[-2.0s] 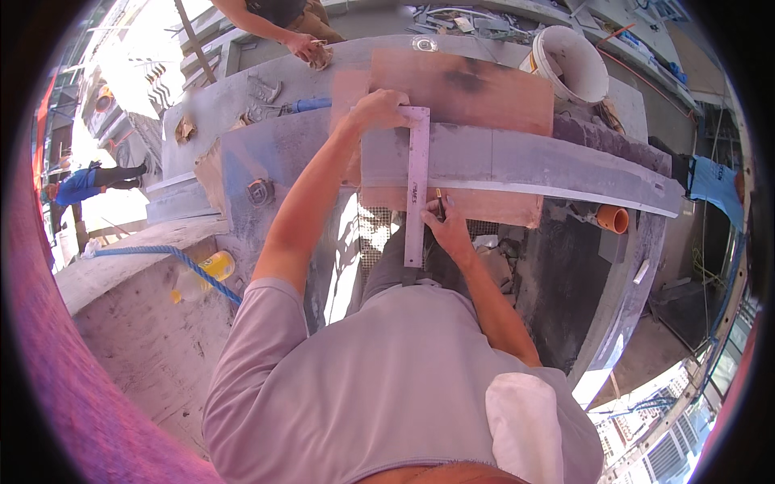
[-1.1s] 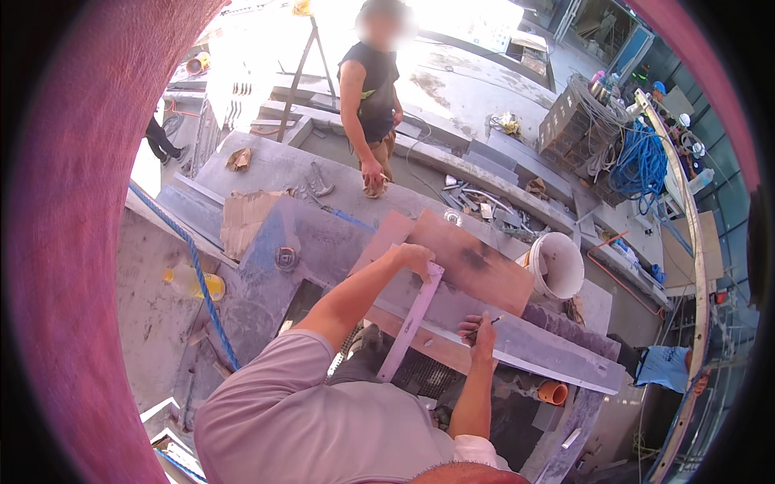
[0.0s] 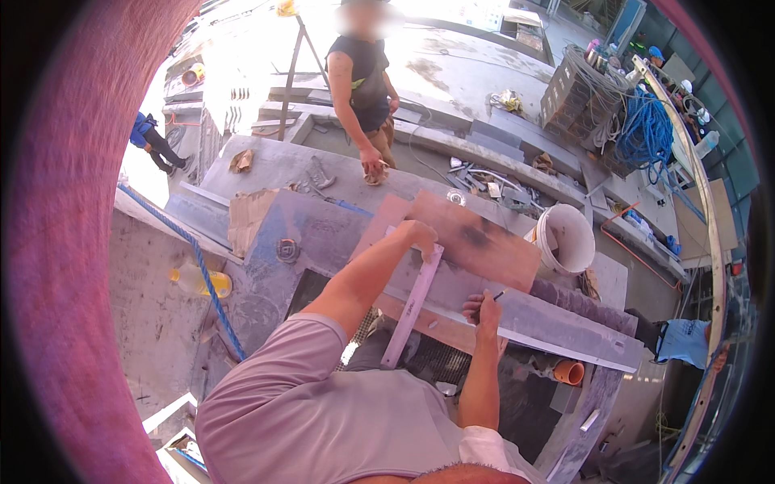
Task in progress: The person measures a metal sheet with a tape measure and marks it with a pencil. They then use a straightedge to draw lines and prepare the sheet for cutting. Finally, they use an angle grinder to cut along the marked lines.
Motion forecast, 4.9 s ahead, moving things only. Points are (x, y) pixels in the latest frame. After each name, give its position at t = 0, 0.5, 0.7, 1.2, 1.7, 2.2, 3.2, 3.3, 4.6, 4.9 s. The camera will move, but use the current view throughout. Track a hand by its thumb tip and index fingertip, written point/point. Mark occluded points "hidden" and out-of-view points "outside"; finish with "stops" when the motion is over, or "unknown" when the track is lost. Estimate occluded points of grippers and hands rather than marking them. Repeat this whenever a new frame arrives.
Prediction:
black pencil with gold end: (493, 299) (492, 301) (491, 300) (491, 305) (419, 321) (424, 322) (423, 325) (423, 324) (464, 319) (451, 281)
right hand: (488, 290)/(470, 297) (489, 291)/(471, 297) (488, 290)/(470, 296) (487, 295)/(468, 300) (407, 320)/(407, 324) (410, 320)/(407, 323) (407, 324)/(404, 327) (407, 323)/(404, 326) (463, 306)/(447, 310) (445, 272)/(445, 267)

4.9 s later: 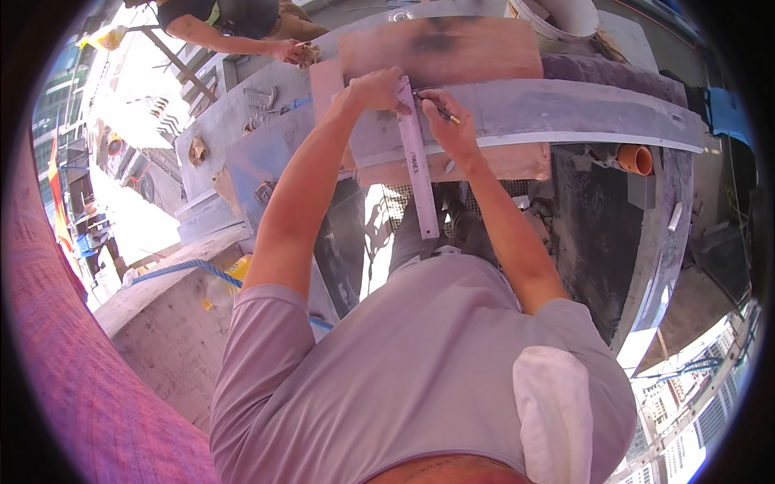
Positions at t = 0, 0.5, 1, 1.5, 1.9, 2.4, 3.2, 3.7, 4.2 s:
L-shaped metal square ruler: (414, 148) (414, 149) (411, 141) (407, 62) (437, 61) stops
black pencil with gold end: (438, 108) (438, 140) (472, 203) (473, 208) (482, 214) (457, 212) (466, 200) (474, 188) (572, 224)
orange and grey tape measure: (264, 192) (264, 192) (264, 192) (264, 192) (264, 192) (267, 190) (426, 210) (409, 202) (546, 253)
left hand: (405, 113)/(395, 79) (405, 112)/(399, 77) (392, 100)/(381, 73) (341, 53)/(320, 53) (344, 92)/(326, 79) (280, 185)/(266, 174) (424, 219)/(433, 186) (402, 179)/(429, 172) (549, 229)/(550, 211)
right hand: (425, 103)/(423, 96) (425, 137)/(426, 131) (458, 199)/(456, 199) (460, 204)/(458, 204) (465, 208)/(464, 208) (447, 207)/(449, 213) (453, 196)/(435, 187) (436, 206)/(430, 154) (557, 239)/(563, 189)

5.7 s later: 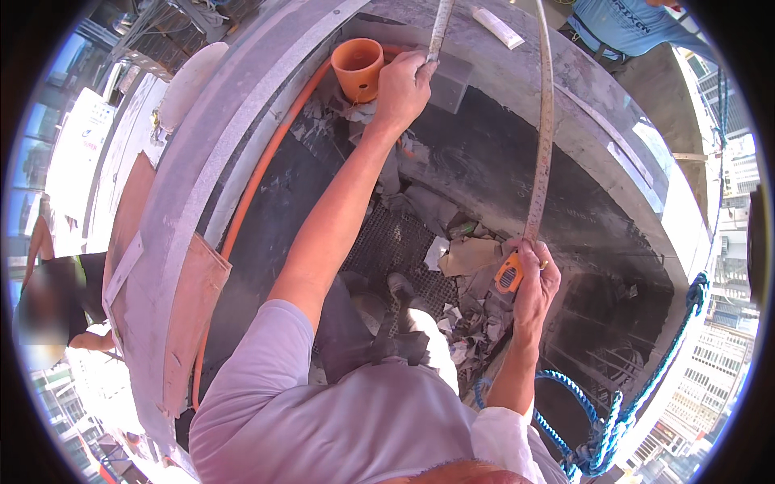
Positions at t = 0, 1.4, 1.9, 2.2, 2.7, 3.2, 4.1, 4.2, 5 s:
black pencil with gold end: (542, 264) (493, 242) (479, 234) (479, 231) (331, 286) (163, 342) (124, 337) (130, 345) hidden
orange and grey tape measure: (511, 272) (451, 245) (445, 235) (436, 238) (304, 340) (141, 418) (104, 428) (103, 418) (88, 319)
left hand: (435, 62)/(431, 60) (440, 62)/(432, 67) (443, 60)/(438, 58) (436, 61)/(430, 68) (258, 338)/(254, 339) (144, 402)/(145, 381) (124, 397)/(126, 369) (123, 387)/(123, 359) (141, 348)/(142, 346)
right hand: (527, 248)/(512, 248) (479, 223)/(467, 221) (468, 217)/(456, 215) (464, 217)/(454, 213) (406, 214)/(402, 210) (165, 363)/(179, 361) (137, 355)/(125, 348) (146, 365)/(132, 359) (118, 260)/(125, 277)

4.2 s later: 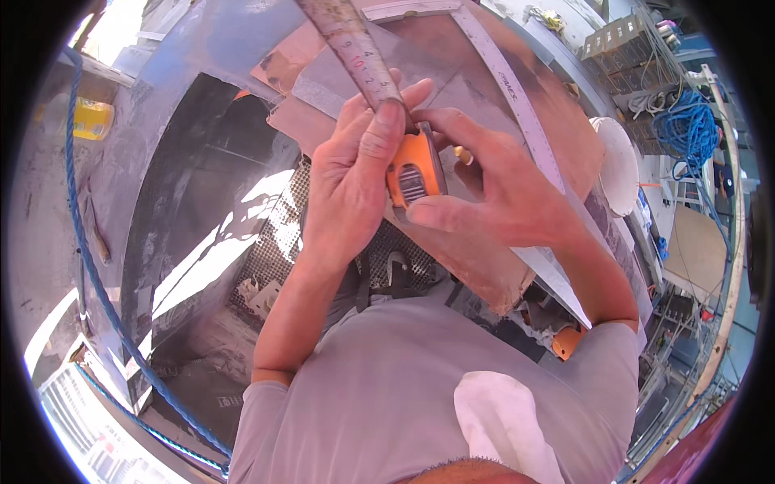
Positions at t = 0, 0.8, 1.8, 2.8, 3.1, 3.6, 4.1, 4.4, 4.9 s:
black pencil with gold end: (464, 155) hidden hidden (512, 54) (497, 76) (495, 80) (502, 93) (499, 99) (490, 97)
orange and grey tape measure: (415, 173) (528, 86) (491, 74) (507, 87) (505, 78) (501, 62) (498, 66) stops
left hand: (388, 104)/(429, 103) (424, 120)/(418, 110) (377, 136)/(365, 134) (386, 146)/(377, 144) (382, 141)/(369, 139) (377, 145)/(370, 143) stops
right hand: (431, 186)/(420, 113) (536, 103)/(497, 77) (508, 83)/(454, 60) (509, 27)/(476, 54) (469, 72)/(451, 74) (466, 88)/(450, 87) (471, 103)/(461, 97) (464, 107)/(459, 98) (461, 105)/(451, 98)

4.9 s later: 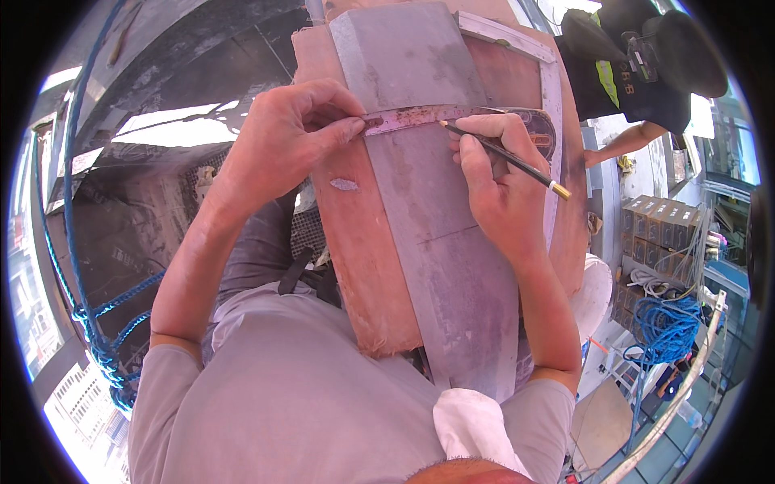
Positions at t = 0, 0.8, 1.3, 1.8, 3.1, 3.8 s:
black pencil with gold end: (506, 155) (507, 165) (515, 167) (510, 172) (529, 166) (510, 147)
right hand: (471, 141)/(466, 128) (475, 146)/(468, 125) (488, 142)/(472, 120) (484, 149)/(473, 118) (500, 128)/(500, 104) (461, 139)/(460, 126)

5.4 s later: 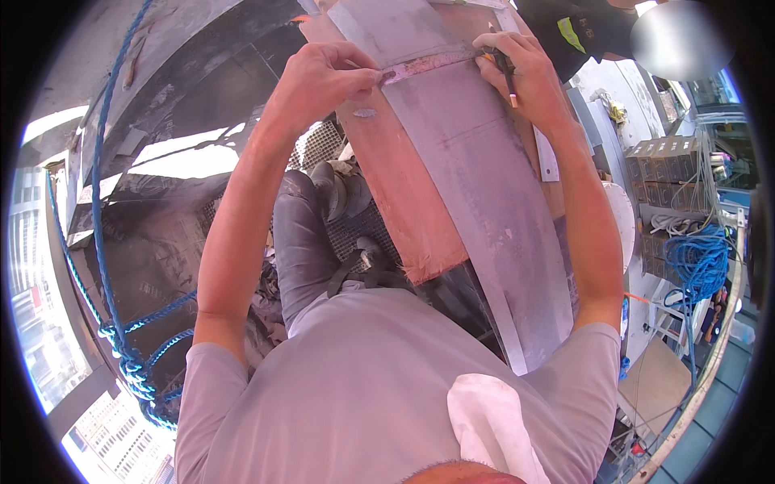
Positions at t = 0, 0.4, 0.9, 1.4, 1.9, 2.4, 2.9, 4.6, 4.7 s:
L-shaped metal square ruler: (546, 151) (546, 151) (546, 151) (546, 151) (546, 151) (546, 151) (546, 151) (546, 151) (531, 86)
black pencil with gold end: (505, 75) (538, 118) (535, 123) (535, 124) (563, 133) (528, 148) (522, 142) (593, 338) (593, 345)
orange and grey tape measure: (496, 60) (532, 110) (529, 115) (532, 118) (532, 127) (538, 116) (539, 115) (586, 317) (587, 324)
left hand: (377, 75)/(370, 77) (404, 127)/(398, 123) (406, 133)/(399, 128) (406, 130)/(399, 126) (404, 130)/(397, 126) (404, 133)/(398, 131) (404, 133)/(401, 130) outside outside
right hand: (481, 61)/(479, 40) (516, 107)/(513, 88) (514, 111)/(513, 92) (514, 117)/(512, 94) (537, 104)/(517, 81) (495, 135)/(492, 127) (486, 134)/(487, 127) (575, 313)/(598, 292) (582, 318)/(603, 302)

